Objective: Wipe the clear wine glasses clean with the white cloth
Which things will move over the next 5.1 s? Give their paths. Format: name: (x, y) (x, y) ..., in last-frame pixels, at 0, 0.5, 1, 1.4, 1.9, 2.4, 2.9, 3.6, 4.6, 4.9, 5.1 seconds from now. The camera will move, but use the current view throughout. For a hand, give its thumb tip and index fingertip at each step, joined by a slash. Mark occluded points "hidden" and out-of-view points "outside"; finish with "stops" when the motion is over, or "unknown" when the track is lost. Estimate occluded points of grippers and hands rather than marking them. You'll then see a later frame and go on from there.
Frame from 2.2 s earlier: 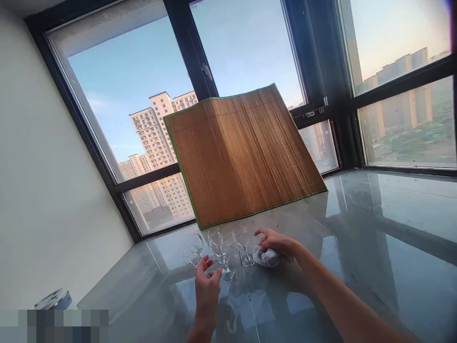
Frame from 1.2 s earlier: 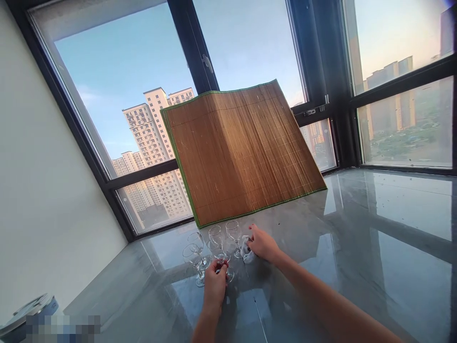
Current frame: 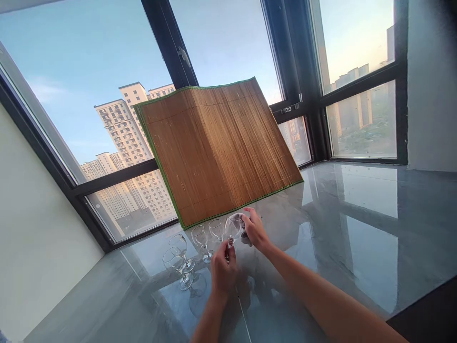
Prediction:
white cloth: (245, 230) (244, 218) (246, 231) (241, 229) (247, 224) (234, 225) (241, 223) (240, 223) (235, 233) (238, 231) (241, 227)
left hand: (232, 247)/(234, 244) (237, 249)/(239, 249) (229, 246)/(234, 250) (227, 247)/(233, 248) (228, 248)/(235, 247) (223, 248)/(228, 250) (228, 249)/(234, 253) (229, 251)/(235, 253) (229, 255)/(236, 255) (231, 251)/(236, 251) (233, 250)/(238, 250)
right hand: (245, 215)/(242, 211) (247, 216)/(255, 200) (245, 216)/(243, 214) (239, 217)/(240, 210) (247, 214)/(247, 208) (238, 232)/(231, 216) (244, 227)/(240, 213) (243, 218)/(241, 208) (233, 219)/(228, 222) (236, 216)/(232, 212) (244, 210)/(240, 207)

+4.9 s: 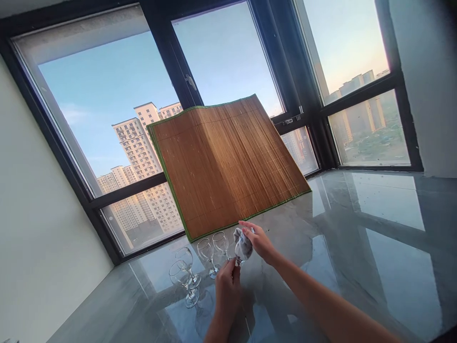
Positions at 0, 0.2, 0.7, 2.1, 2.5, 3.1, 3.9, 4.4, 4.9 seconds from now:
white cloth: (243, 244) (247, 240) (248, 238) (260, 230) (264, 231) (243, 234) (239, 235) (238, 246) (236, 251)
clear wine glass: (241, 251) (242, 250) (231, 246) (252, 231) stops
clear wine glass: (183, 283) (183, 283) (183, 283) hidden hidden (215, 256) (234, 258) stops
left hand: (237, 265)/(243, 266) (239, 264)/(244, 265) (231, 261)/(231, 253) unknown
right hand: (241, 228)/(237, 224) (250, 222)/(245, 219) (248, 226)/(246, 226) (256, 235)/(261, 218) (265, 236)/(265, 219) (248, 236)/(245, 214) (241, 230)/(238, 230) (238, 242)/(231, 234) (236, 242)/(229, 229)

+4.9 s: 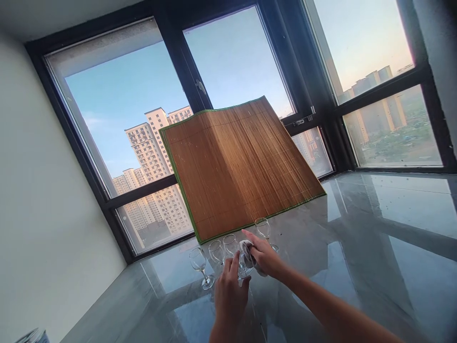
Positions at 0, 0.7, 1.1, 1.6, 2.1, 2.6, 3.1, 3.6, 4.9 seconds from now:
white cloth: (248, 254) (249, 255) (251, 238) (245, 248) (250, 243) (246, 241) (250, 254) (243, 251) (253, 262)
left hand: (245, 277)/(240, 251) (247, 270)/(241, 250) (248, 267)/(238, 249) (246, 267)/(236, 250) (248, 268)/(240, 249) (244, 265)/(234, 247) (252, 272)/(245, 249) (245, 266)/(238, 248) (261, 274)/(250, 252)
right hand: (249, 245)/(240, 231) (246, 238)/(239, 233) (250, 241)/(254, 220) (248, 246)/(238, 229) (249, 241)/(253, 218) (250, 243)/(246, 225) (251, 236)/(254, 218) (248, 253)/(241, 230) (253, 230)/(245, 236)

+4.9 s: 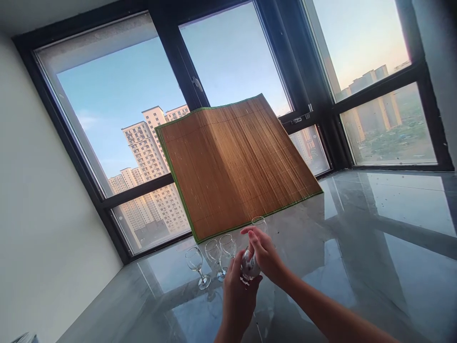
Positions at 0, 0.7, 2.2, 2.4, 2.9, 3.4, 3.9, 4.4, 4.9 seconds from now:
white cloth: (249, 262) (264, 242) (285, 259) (286, 260) (258, 256) (255, 270) (253, 281) (227, 246) (238, 252)
clear wine glass: (248, 268) (235, 259) (277, 247) (277, 247) stops
clear wine glass: (229, 250) (229, 250) (229, 250) (229, 250) (229, 250) (225, 258) (219, 261) (222, 259) (230, 266)
left hand: (257, 273)/(246, 252) (242, 266)/(228, 248) (229, 262)/(224, 259) (231, 261)/(227, 259) (238, 264)/(231, 254) (240, 261)/(236, 255) (234, 263)/(228, 258) (241, 260)/(236, 264) (242, 270)/(236, 265)
right hand: (249, 230)/(241, 235) (272, 213)/(266, 217) (269, 237)/(266, 214) (271, 237)/(268, 215) (252, 224)/(250, 224) (243, 255)/(239, 258) (262, 290)/(243, 259) (232, 249)/(226, 236) (242, 250)/(237, 233)

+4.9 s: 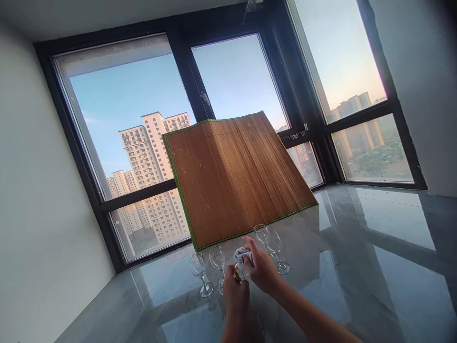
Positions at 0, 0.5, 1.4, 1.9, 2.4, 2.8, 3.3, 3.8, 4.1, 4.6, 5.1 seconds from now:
white cloth: (243, 258) (252, 244) (242, 258) (241, 261) (239, 262) (239, 266) (239, 268) (240, 269) (244, 265) (251, 257) (245, 272)
clear wine glass: (241, 269) (243, 265) (234, 267) (234, 266) (233, 265) (233, 267) (234, 270) (233, 271) (232, 268) (217, 262) (232, 265)
left hand: (245, 277)/(240, 271) (239, 272)/(239, 263) (234, 275)/(231, 263) (232, 275)/(230, 260) (228, 276)/(228, 257) (227, 277)/(227, 260) (229, 280)/(231, 262) (229, 281)/(230, 262) (228, 272)/(230, 262) (223, 271)/(217, 259) (238, 274)/(235, 258)
right hand: (247, 256)/(242, 239) (254, 246)/(255, 231) (246, 262)/(244, 238) (250, 262)/(243, 245) (246, 259)/(240, 244) (244, 262)/(240, 241) (248, 269)/(238, 244) (247, 270)/(238, 244) (250, 263)/(239, 243) (256, 252)/(252, 234) (245, 274)/(237, 252)

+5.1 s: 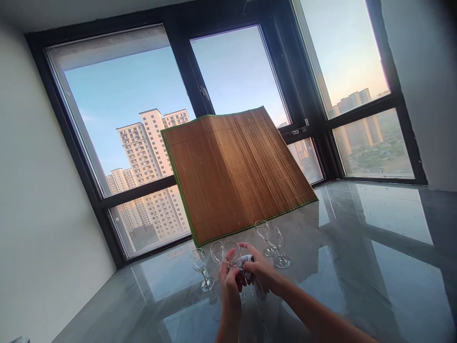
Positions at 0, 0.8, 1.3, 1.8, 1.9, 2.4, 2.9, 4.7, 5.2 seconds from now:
white cloth: (246, 266) (245, 270) (245, 269) (253, 265) (254, 266) (254, 268) (252, 272) (246, 259) (249, 249)
clear wine glass: (233, 259) (232, 259) (235, 260) (243, 253) (246, 250) (249, 248) (248, 249) (250, 239) (250, 239)
clear wine glass: (201, 270) (201, 270) (201, 270) (201, 270) (201, 270) (201, 270) (201, 267) hidden (232, 256)
left hand: (239, 268)/(236, 252) (244, 272)/(238, 253) (242, 269)/(236, 262) (223, 265)/(225, 265) (218, 264)/(218, 263) (204, 271)/(190, 274) (208, 273)/(198, 275) unknown
right hand: (247, 268)/(238, 247) (245, 275)/(235, 257) (242, 273)/(238, 259) (247, 263)/(248, 251) (248, 261)/(250, 250) (251, 262)/(252, 251) (255, 277)/(253, 274) (249, 251)/(244, 240) (250, 260)/(251, 231)

